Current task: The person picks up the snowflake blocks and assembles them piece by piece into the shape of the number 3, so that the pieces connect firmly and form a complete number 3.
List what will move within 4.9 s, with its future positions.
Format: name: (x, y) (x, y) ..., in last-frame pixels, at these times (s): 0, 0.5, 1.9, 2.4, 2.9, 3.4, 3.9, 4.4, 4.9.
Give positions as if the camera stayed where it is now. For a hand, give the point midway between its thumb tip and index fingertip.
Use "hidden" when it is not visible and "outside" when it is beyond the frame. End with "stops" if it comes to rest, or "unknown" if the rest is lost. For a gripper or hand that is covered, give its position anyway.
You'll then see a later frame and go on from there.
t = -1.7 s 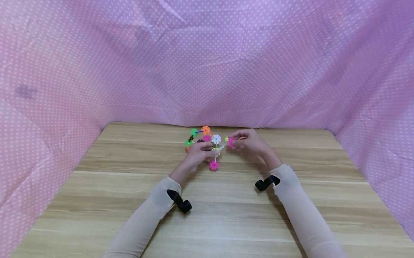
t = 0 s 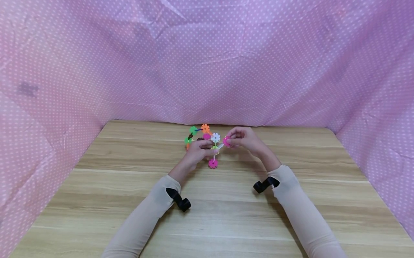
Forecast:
multicolored snowflake block chain: (211, 135) (211, 135) (209, 135) (208, 136) (211, 135) (212, 133) (211, 130) (210, 126) (204, 125)
pink snowflake block: (227, 142) (226, 142) (225, 142) (224, 142) (226, 142) (226, 142) (224, 140) (222, 138) (217, 135)
left hand: (216, 148) (216, 148) (217, 147) (215, 147) (215, 145) (215, 143) (215, 142) (213, 139) (209, 137)

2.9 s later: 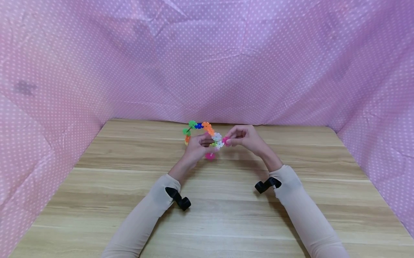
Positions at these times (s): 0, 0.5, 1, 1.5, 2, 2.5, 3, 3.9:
multicolored snowflake block chain: (212, 133) (212, 132) (212, 129) (210, 125) (204, 123) (193, 121) stops
pink snowflake block: (226, 141) (226, 141) (225, 139) (222, 137) (218, 133) (206, 132) (206, 130) (209, 130)
brown snowflake block: hidden hidden hidden hidden (209, 146) (209, 146) (209, 146) (215, 153)
left hand: (215, 143) (215, 142) (216, 141) (214, 137) (209, 136) (198, 133) (197, 132) (200, 132)
right hand: (225, 140) (225, 140) (224, 137) (223, 135) (224, 135) (214, 148) (208, 147) (215, 153)

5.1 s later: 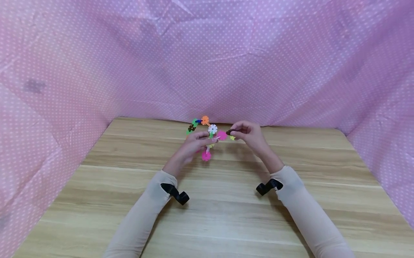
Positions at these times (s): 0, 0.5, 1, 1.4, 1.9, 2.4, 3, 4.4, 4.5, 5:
multicolored snowflake block chain: (210, 125) (207, 125) (207, 126) (208, 126) (207, 126) (208, 125) (209, 131) (197, 155) stops
pink snowflake block: (222, 135) (218, 137) (217, 137) (218, 137) (217, 138) (218, 137) (220, 140) (212, 150) stops
brown snowflake block: (230, 132) (226, 135) (224, 135) (225, 136) (225, 136) (225, 137) (226, 138) (213, 142) stops
left hand: (213, 138) (214, 137) (215, 138) (216, 138) (217, 139) (217, 138) (217, 146) (208, 148) stops

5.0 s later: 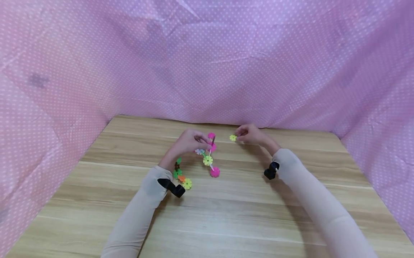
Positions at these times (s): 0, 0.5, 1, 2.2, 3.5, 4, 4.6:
yellow snowflake block: (233, 138) (233, 138) (233, 142) (227, 134) (224, 137) stops
right hand: (235, 137) (231, 138) (232, 142) (226, 131) (223, 134) stops

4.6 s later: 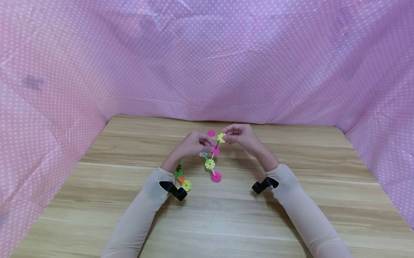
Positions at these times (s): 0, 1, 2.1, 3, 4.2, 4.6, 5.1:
multicolored snowflake block chain: (202, 155) (203, 157) (202, 160) (202, 162) (199, 166) stops
pink snowflake block: (216, 151) (215, 155) (213, 155) (214, 158) (213, 163) stops
brown snowflake block: (218, 144) (217, 147) hidden (217, 152) hidden (220, 157) (223, 156)
yellow snowflake block: (221, 138) (220, 141) (219, 142) (224, 149) (226, 158) (228, 156) (229, 155)
left hand: (213, 150) (217, 149) (217, 149) (211, 155) stops
right hand: (222, 135) (219, 138) (218, 140) (214, 156) (216, 161) (216, 161) (220, 158)

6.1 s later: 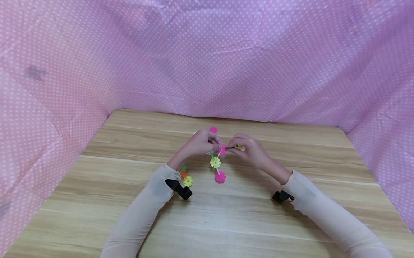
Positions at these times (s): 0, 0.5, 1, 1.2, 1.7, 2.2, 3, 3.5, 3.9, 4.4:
multicolored snowflake block chain: (212, 156) (212, 156) (213, 156) (212, 154) (206, 149) (199, 149) (187, 148) stops
pink snowflake block: (223, 150) (222, 148) (223, 148) (222, 146) (218, 144) (210, 144) (197, 142) stops
brown snowflake block: (230, 148) (230, 146) (231, 146) (228, 142) (223, 140) hidden hidden hidden hidden hidden
yellow snowflake block: (240, 148) (242, 146) (242, 145) (236, 139) (229, 135) (221, 134) (207, 129) stops
left hand: (220, 149) (220, 146) (221, 145) (220, 144) (218, 141) (217, 135) (203, 130) stops
right hand: (227, 151) (227, 149) (226, 149) (226, 142) (228, 133) (221, 130) (211, 131) (214, 132) (211, 132) (213, 135)

